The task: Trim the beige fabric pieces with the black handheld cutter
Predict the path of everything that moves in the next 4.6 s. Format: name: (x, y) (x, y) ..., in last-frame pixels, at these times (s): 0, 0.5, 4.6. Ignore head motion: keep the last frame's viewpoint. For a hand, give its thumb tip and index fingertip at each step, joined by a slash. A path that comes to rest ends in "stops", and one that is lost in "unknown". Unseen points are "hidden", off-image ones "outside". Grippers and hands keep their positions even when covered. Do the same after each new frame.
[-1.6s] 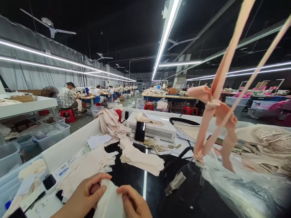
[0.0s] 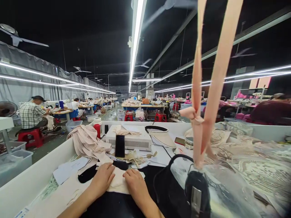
beige fabric piece: (66, 194) (75, 192) outside
left hand: (113, 174)/(116, 168) (87, 175)/(90, 173) outside
right hand: (129, 176)/(124, 178) (126, 189)/(119, 189) outside

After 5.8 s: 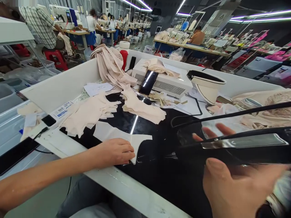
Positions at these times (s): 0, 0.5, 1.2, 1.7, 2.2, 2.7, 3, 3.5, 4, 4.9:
black handheld cutter: (236, 150) (217, 172) (197, 165) (199, 166) (197, 164) (199, 164) (201, 162) (198, 161) (198, 159) (243, 153)
beige fabric piece: (122, 137) (121, 137) (121, 137) (121, 136) (121, 137) (122, 137) (121, 136) (121, 136) (121, 136) (113, 143)
left hand: (131, 161)/(132, 158) (135, 160)/(133, 164) (138, 159)/(136, 161) (133, 154)/(136, 159) (133, 156)/(136, 161) (133, 157)/(135, 162) (133, 156)/(135, 161) (133, 157)/(135, 161) (134, 157)/(136, 162) (141, 161)/(146, 161)
right hand: (201, 148)/(263, 130) (181, 158)/(217, 140) (170, 160)/(198, 140) (171, 159)/(194, 143) (172, 159)/(193, 144) (170, 156)/(193, 142) (176, 154)/(198, 140) (168, 151)/(189, 139) (166, 149)/(188, 137) (194, 141)/(219, 135)

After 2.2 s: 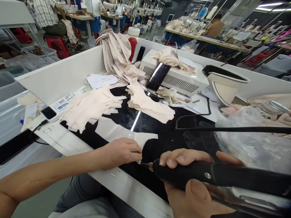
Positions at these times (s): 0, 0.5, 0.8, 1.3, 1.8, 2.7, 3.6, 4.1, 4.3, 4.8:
black handheld cutter: (227, 183) (229, 183) (232, 181) (229, 179) (229, 177) outside (268, 167) (270, 177) (276, 181) (275, 170)
beige fabric piece: (125, 134) (125, 134) (125, 134) (125, 134) (125, 133) (116, 141) stops
left hand: (136, 155)/(139, 160) (136, 156)/(138, 161) (136, 156)/(138, 160) (136, 156)/(138, 161) (137, 157)/(139, 161) (145, 162)/(150, 162) (147, 162)/(153, 157) (147, 162)/(153, 158) (145, 160)/(147, 159) (143, 158)/(146, 159)
right hand: (190, 172)/(219, 156) (189, 167)/(219, 153) (197, 166)/(226, 151) (185, 160)/(214, 148) (183, 158)/(213, 146) (217, 150)/(253, 146) (209, 149)/(242, 145) (209, 155)/(239, 150) (212, 159)/(243, 151) (210, 150)/(240, 143)

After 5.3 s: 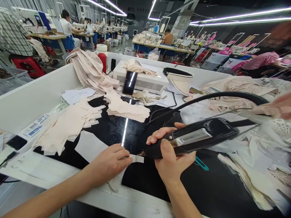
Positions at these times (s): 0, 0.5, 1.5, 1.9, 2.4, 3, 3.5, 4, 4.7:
black handheld cutter: (191, 137) (200, 140) (201, 148) (211, 163) (217, 178) (210, 174) (190, 149) (191, 150) (189, 148)
beige fabric piece: (100, 150) (100, 151) (101, 151) (102, 152) (104, 150) (105, 152) stops
left hand: (128, 160)/(133, 161) (128, 160)/(133, 161) (125, 161)/(132, 158) (115, 161)/(126, 158) (120, 164)/(123, 167) (128, 194)/(131, 169) (129, 195)/(132, 169) (128, 194)/(132, 170) (127, 193)/(132, 170)
right hand: (160, 135)/(176, 125) (167, 136)/(183, 128) (165, 144)/(181, 134) (165, 154)/(186, 143) (163, 164)/(185, 151) (170, 165)/(186, 148) (153, 147)/(169, 133) stops

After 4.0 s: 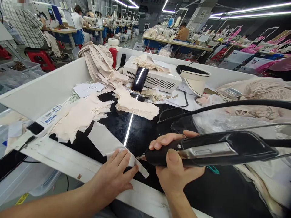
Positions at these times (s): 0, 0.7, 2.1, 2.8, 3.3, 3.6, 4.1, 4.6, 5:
black handheld cutter: (209, 150) (206, 147) (203, 147) (208, 148) (197, 141) (187, 137) (180, 134) (233, 165) (228, 169)
beige fabric piece: (113, 145) (113, 145) (112, 145) (112, 145) (113, 145) (113, 145) (113, 145) (114, 139) (112, 144)
left hand: (132, 187)/(137, 165) (131, 186)/(137, 165) (130, 185)/(137, 165) (129, 184)/(135, 166) (130, 186)/(137, 166) (131, 187)/(137, 166) (132, 183)/(137, 166) (122, 149)/(129, 144) (125, 151)/(129, 145)
right hand: (167, 143)/(185, 132) (165, 142)/(184, 132) (163, 143)/(182, 132) (168, 144)/(184, 133) (161, 138)/(177, 127) (154, 135)/(169, 126) (150, 132)/(166, 123) (191, 155)/(208, 140) (179, 161)/(197, 146)

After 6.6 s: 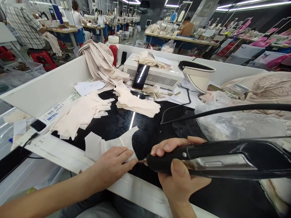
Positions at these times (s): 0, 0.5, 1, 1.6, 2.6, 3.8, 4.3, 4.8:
black handheld cutter: (217, 160) (207, 143) (202, 138) (207, 156) (209, 158) (196, 138) (202, 144) (202, 146)
beige fabric piece: (113, 146) (113, 145) (113, 144) (115, 159) (118, 157) (119, 157) (120, 174) (119, 171)
left hand: (128, 163)/(136, 159) (128, 162)/(136, 158) (127, 162)/(136, 159) (139, 185)/(140, 170) (129, 171)/(133, 161) (134, 174)/(135, 161) (125, 152)/(134, 153) (118, 150)/(128, 154)
right hand: (172, 153)/(189, 137) (167, 138)/(184, 128) (164, 133)/(181, 124) (168, 150)/(185, 135) (168, 152)/(185, 136) (157, 134)/(174, 124) (160, 142)/(178, 129) (160, 143)/(178, 130)

